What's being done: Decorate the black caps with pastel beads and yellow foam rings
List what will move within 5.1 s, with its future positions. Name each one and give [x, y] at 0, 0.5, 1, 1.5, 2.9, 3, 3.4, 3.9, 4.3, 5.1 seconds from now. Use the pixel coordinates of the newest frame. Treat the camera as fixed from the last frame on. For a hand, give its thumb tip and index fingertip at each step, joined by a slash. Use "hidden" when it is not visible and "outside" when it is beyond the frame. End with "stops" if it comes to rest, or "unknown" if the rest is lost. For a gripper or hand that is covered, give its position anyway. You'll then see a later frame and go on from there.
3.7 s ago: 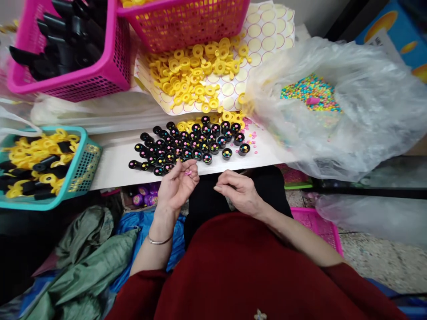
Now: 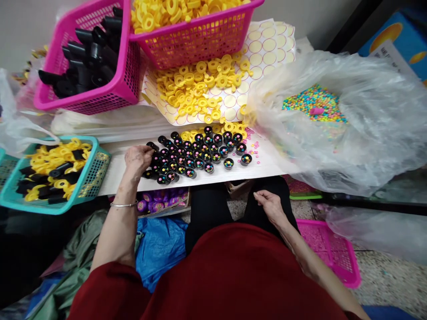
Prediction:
right hand: [254, 192]/[256, 198] [253, 192]/[256, 197] [253, 192]/[255, 197] [253, 192]/[255, 197] [227, 195]/[222, 197] [225, 198]/[220, 200] [244, 193]/[241, 193] [242, 199]/[239, 200] [232, 211]/[234, 213] [264, 160]/[265, 163]

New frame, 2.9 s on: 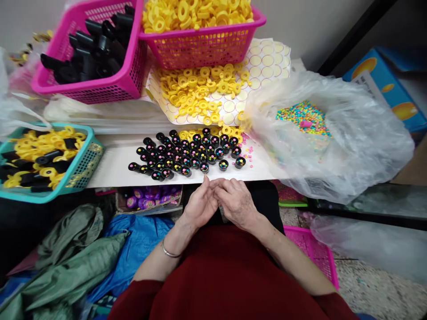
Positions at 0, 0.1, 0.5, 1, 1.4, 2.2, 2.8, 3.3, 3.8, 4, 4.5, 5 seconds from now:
left hand: [208, 174]/[225, 181] [206, 174]/[225, 182] [225, 193]/[227, 191] [232, 197]/[232, 197] [226, 210]/[226, 209] [150, 139]/[148, 139] [153, 138]/[148, 139] [138, 130]/[135, 135] [199, 154]/[220, 167] [211, 162]/[228, 172] [223, 180]/[226, 181] [221, 186]/[219, 185]
right hand: [219, 193]/[215, 196] [218, 196]/[213, 198] [236, 192]/[233, 192] [234, 198]/[231, 199] [224, 209]/[225, 211] [257, 164]/[258, 167] [256, 163]/[258, 167] [256, 163]/[258, 167] [218, 178]/[214, 178] [223, 179]/[220, 182] [226, 184]/[223, 188] [226, 191]/[222, 190]

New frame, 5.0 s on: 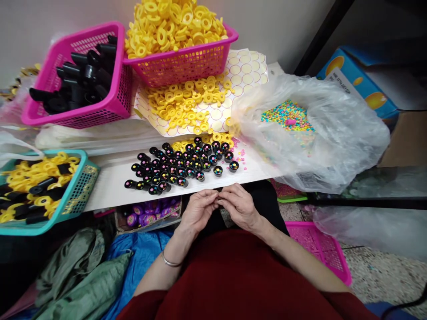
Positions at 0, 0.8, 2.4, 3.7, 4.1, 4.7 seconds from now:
left hand: [216, 193]/[215, 193] [157, 150]/[155, 151] unknown
right hand: [222, 198]/[218, 197] [252, 164]/[250, 166] [253, 156]/[251, 157] [256, 160]/[257, 163] [242, 211]/[233, 214] [237, 189]/[234, 191]

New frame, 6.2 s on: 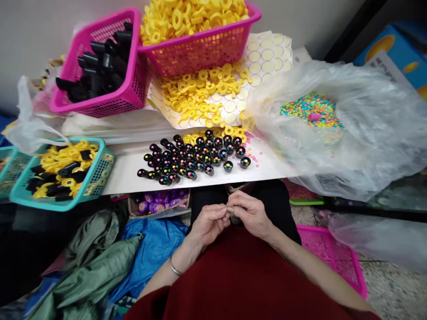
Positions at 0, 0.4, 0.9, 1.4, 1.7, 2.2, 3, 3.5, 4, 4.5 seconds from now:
left hand: [229, 210]/[229, 212] [228, 210]/[230, 213] [198, 179]/[198, 181] [214, 187]/[215, 190] [233, 188]/[234, 191] [195, 160]/[192, 159] [166, 139]/[164, 138] [166, 140]/[164, 139] [162, 136]/[159, 134] [250, 181]/[255, 177]
right hand: [230, 207]/[228, 211] [227, 209]/[226, 208] [230, 199]/[232, 204] [232, 193]/[225, 191] [237, 190]/[227, 189] [247, 172]/[245, 168] [266, 158]/[263, 159] [264, 158]/[262, 160] [262, 152]/[256, 154] [255, 166]/[256, 171]

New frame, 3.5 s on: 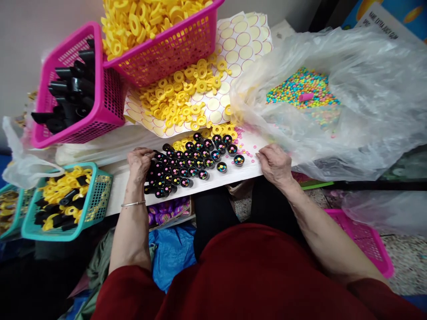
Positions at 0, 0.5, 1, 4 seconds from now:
left hand: [156, 152]/[154, 151] [151, 149]/[147, 148] [244, 183]/[248, 179] [166, 147]/[165, 146]
right hand: [258, 153]/[257, 155] [255, 147]/[250, 150] [247, 166]/[249, 170] [241, 130]/[234, 134]

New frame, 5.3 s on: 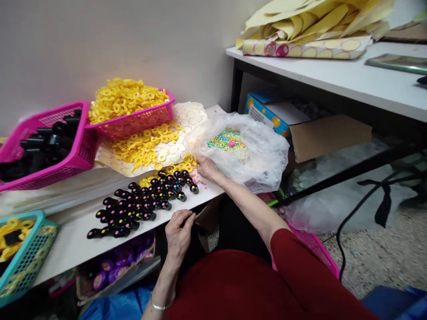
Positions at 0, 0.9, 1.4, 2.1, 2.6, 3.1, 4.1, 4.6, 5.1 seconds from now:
black cap with pastel beads: [194, 188] [194, 188] [194, 188] [194, 188] [194, 188] [196, 190] [205, 196] stops
yellow foam ring: hidden [194, 226] [200, 221] [204, 227] [215, 212] [222, 217] [204, 194] stops
left hand: [194, 216]/[195, 215] [190, 227]/[190, 225] [199, 222]/[200, 217] [204, 218]/[203, 214] [204, 203]/[199, 198] [203, 190]/[197, 187] [205, 199]/[206, 201] [200, 197]/[201, 194] [202, 191]/[204, 189]
right hand: [201, 168]/[197, 167] [206, 226]/[203, 220] [214, 230]/[211, 229] [203, 225]/[201, 222] [212, 218]/[210, 205] [218, 223]/[218, 212] [202, 198]/[200, 193] [203, 197]/[201, 193] [214, 192]/[215, 196]

